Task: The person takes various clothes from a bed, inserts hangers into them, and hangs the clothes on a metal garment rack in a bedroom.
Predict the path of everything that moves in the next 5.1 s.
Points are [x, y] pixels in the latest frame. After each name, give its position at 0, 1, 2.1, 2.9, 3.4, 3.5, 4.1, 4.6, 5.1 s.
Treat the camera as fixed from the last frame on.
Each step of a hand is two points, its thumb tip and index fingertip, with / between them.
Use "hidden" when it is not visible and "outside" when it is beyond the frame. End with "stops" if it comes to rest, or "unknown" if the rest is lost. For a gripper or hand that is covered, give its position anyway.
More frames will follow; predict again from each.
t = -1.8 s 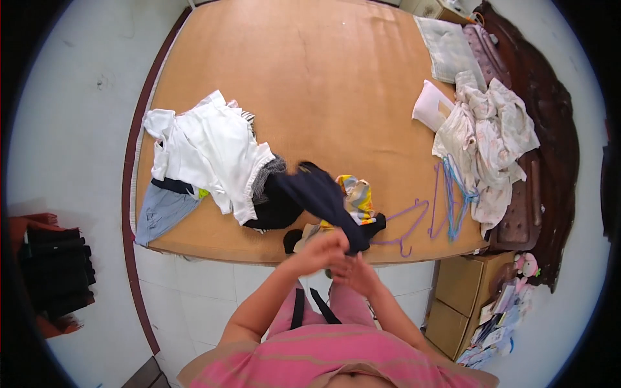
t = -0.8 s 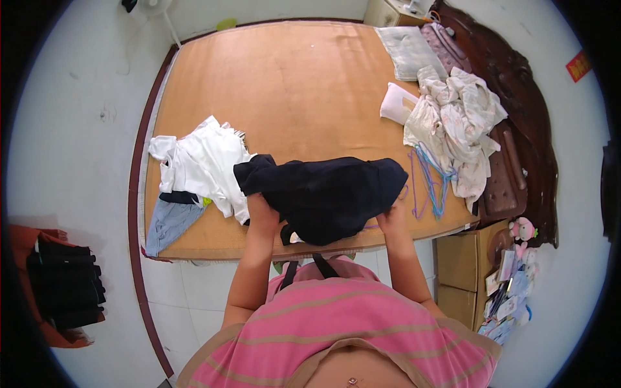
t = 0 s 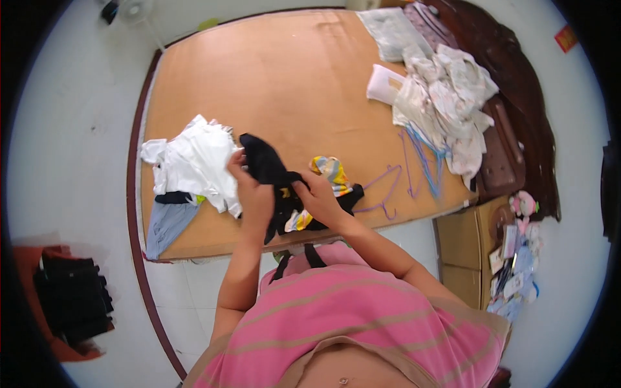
navy T-shirt: [266, 170] [336, 182] [339, 187] [318, 166] [304, 186] [297, 186] [288, 180] [294, 192] [292, 196]
light blue wire hanger: hidden hidden [387, 157] [394, 152] [395, 173] [388, 172] [376, 173] [363, 186] [352, 195]
purple wire hanger: [408, 165] [408, 165] [376, 172] [377, 160] stops
green wire hanger: hidden [427, 154] [399, 159] [404, 162] stops
left hand: [268, 169]/[243, 151] [316, 172]/[318, 170] [318, 184]/[317, 183] [288, 146]/[294, 144] [281, 157]/[284, 156] [277, 157]/[278, 155] [267, 162]/[270, 147] [270, 175]/[272, 163] [268, 180]/[270, 169]
right hand: [296, 185]/[292, 177] [400, 185]/[400, 186] [400, 197]/[402, 192] [403, 162]/[402, 159] [394, 154]/[395, 160] [389, 157]/[388, 164] [389, 163]/[389, 168] [371, 171]/[372, 177] [364, 172]/[359, 175]

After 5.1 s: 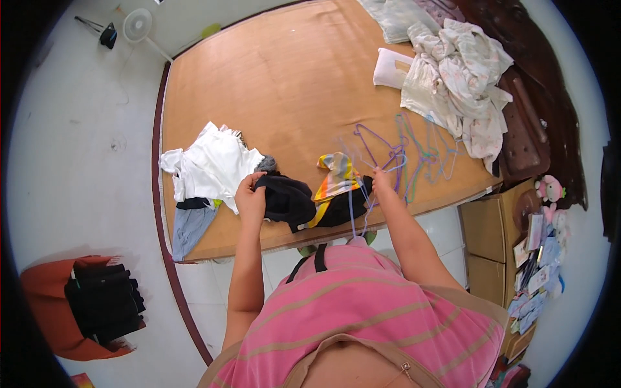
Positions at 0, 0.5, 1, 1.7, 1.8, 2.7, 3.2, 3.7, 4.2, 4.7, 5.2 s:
navy T-shirt: [287, 200] [282, 208] [279, 210] [270, 224] [270, 224] [263, 161] [314, 135] [309, 143] [320, 180] [314, 150] [325, 114]
light blue wire hanger: [362, 189] [350, 178] [343, 185] [311, 190] [310, 191] [300, 183] [330, 127] [314, 120] [318, 138] [345, 105] [328, 75]
left hand: [262, 186]/[263, 175] [256, 196]/[256, 185] [253, 198]/[254, 188] [241, 218]/[241, 209] [241, 218]/[241, 209] [264, 191]/[261, 175] [301, 195]/[290, 184] [320, 198]/[301, 184] [252, 181]/[248, 174] [216, 178]/[214, 173] [255, 196]/[254, 194]
right hand: [373, 164]/[368, 168] [366, 149]/[360, 153] [364, 151]/[359, 156] [317, 164]/[316, 166] [316, 165]/[316, 168] [284, 175]/[283, 175] [318, 92]/[322, 108] [293, 120]/[301, 126] [312, 146]/[318, 144] [332, 110]/[332, 113] [325, 72]/[331, 71]

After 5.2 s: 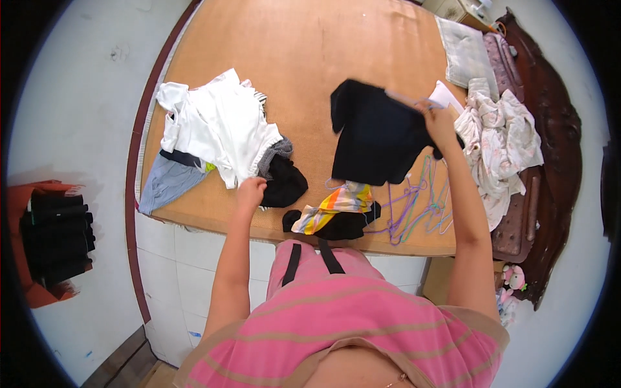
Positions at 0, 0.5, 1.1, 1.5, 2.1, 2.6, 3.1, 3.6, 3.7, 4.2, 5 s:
navy T-shirt: [380, 134] [359, 76] [427, 310] stops
black top with patterned trim: [282, 178] [282, 178] [282, 175] [346, 166] [353, 176] [378, 185] [360, 174] [344, 162] [334, 161] [363, 248] [304, 185]
light blue wire hanger: [412, 104] [369, 109] [354, 149] stops
light blue wire hanger: [335, 183] [335, 183] [362, 176] [371, 177] [423, 185] [568, 235] [568, 205] [523, 189] [546, 203] [533, 205] [481, 322]
left hand: [265, 184]/[264, 181] [283, 204]/[273, 186] [289, 196]/[285, 192] [343, 195]/[341, 195] [338, 191]/[337, 168] [256, 147]/[267, 114] [206, 154]/[252, 73] [311, 139]/[300, 127] [270, 114]/[263, 100] [281, 309]/[302, 276] [237, 156]/[262, 91]
right hand: [420, 105]/[422, 106] [381, 115]/[377, 106] [351, 209]/[357, 205] [361, 184]/[352, 187] [411, 205]/[396, 191] [504, 189]/[505, 170] [501, 148]/[495, 137] [423, 142]/[420, 132] [447, 129]/[443, 128] [464, 129]/[461, 138] [471, 223]/[460, 203]

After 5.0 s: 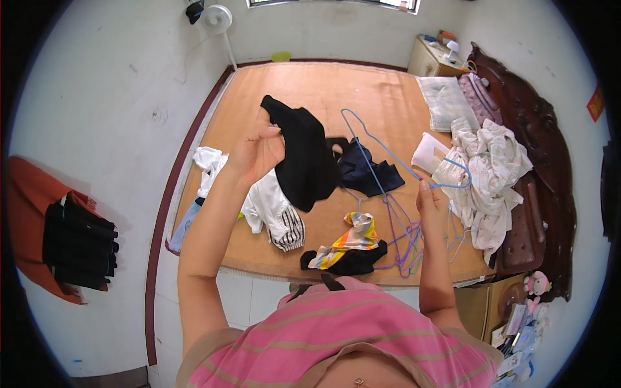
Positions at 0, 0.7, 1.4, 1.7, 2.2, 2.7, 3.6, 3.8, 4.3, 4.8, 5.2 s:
black top with patterned trim: [306, 157] [319, 203] [355, 160] [352, 161] [364, 198] [356, 230] [361, 205] [359, 194] [369, 136] [341, 135] [336, 145]
white ruffled top: [261, 202] [261, 202] [261, 202] [261, 202] [261, 202] [261, 202] [261, 202] [261, 202] [261, 202] [264, 160] [262, 156]
light blue wire hanger: [403, 175] [357, 189] [382, 162] [397, 155] [390, 155] [363, 192] [398, 165] [398, 148] [398, 91] [345, 175] [336, 198]
left hand: [278, 131]/[288, 112] [322, 165]/[324, 162] [335, 193]/[333, 180] [329, 192]/[329, 169] [347, 243]/[343, 237] [358, 231]/[356, 227] [327, 179]/[325, 170] [318, 188]/[316, 179] [292, 229]/[290, 230] [280, 252]/[273, 253] [285, 243]/[285, 246]
right hand: [421, 181]/[412, 174] [368, 192]/[363, 187] [399, 176]/[389, 151] [417, 161]/[406, 160] [403, 135]/[403, 145] [365, 191]/[363, 188] [403, 160]/[398, 167] [404, 140]/[401, 147] [396, 89]/[399, 91] [351, 180]/[347, 174] [341, 215]/[339, 206]

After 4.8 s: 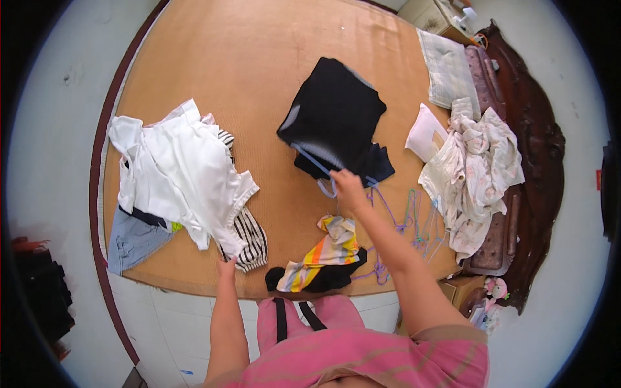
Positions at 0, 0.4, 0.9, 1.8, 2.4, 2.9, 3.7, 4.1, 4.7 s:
black top with patterned trim: [333, 116] [322, 129] [334, 130] stops
white ruffled top: [199, 175] [192, 177] [236, 205] [301, 241] [381, 301] [408, 302] [325, 257] [308, 295] [326, 309]
black and white striped garment: [249, 241] [249, 241] [294, 292] [319, 329] [282, 265] [225, 251] [231, 230] stops
light blue wire hanger: [328, 175] [310, 198] stops
left hand: [235, 256]/[226, 254] [241, 248]/[240, 248] [290, 290]/[295, 285] [285, 306]/[302, 289] [183, 340]/[197, 306] [235, 272]/[243, 268] [309, 309]/[332, 279] [227, 297]/[237, 273] [313, 317]/[320, 315]
right hand: [336, 183]/[331, 173] [315, 219]/[312, 207] [293, 232]/[275, 238] [328, 338]/[314, 326] [392, 323]/[401, 305] [491, 331]/[497, 310] [342, 342]/[354, 314] [410, 319]/[401, 321] [315, 359]/[316, 350]

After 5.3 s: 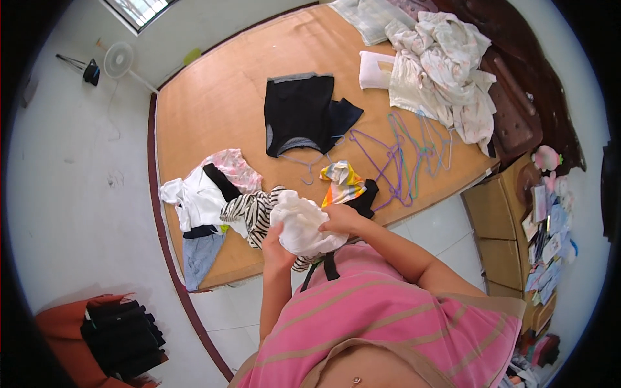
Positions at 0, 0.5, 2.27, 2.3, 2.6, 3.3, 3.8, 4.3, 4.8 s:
white ruffled top: [303, 225] [306, 217] [327, 194] [327, 195] [321, 207] [299, 215] [280, 220] [286, 215] [298, 177]
light blue wire hanger: [439, 143] [439, 143] [428, 136] [428, 136] [429, 141] [411, 125] [308, 216] [300, 208] [291, 122]
left hand: [282, 224]/[288, 206] [259, 220]/[250, 217] [295, 196]/[289, 197] [295, 197]/[289, 198] [290, 215]/[281, 215] [256, 202]/[252, 199] [233, 194]/[230, 193] [266, 195]/[262, 191] [288, 218]/[280, 214]
right hand: [321, 228]/[324, 214] [354, 192]/[352, 183] [422, 165]/[418, 168] [421, 167]/[417, 171] [426, 162]/[425, 171] [401, 155]/[400, 146] [349, 217]/[340, 208] [315, 203]/[309, 196] [310, 117]/[298, 112]

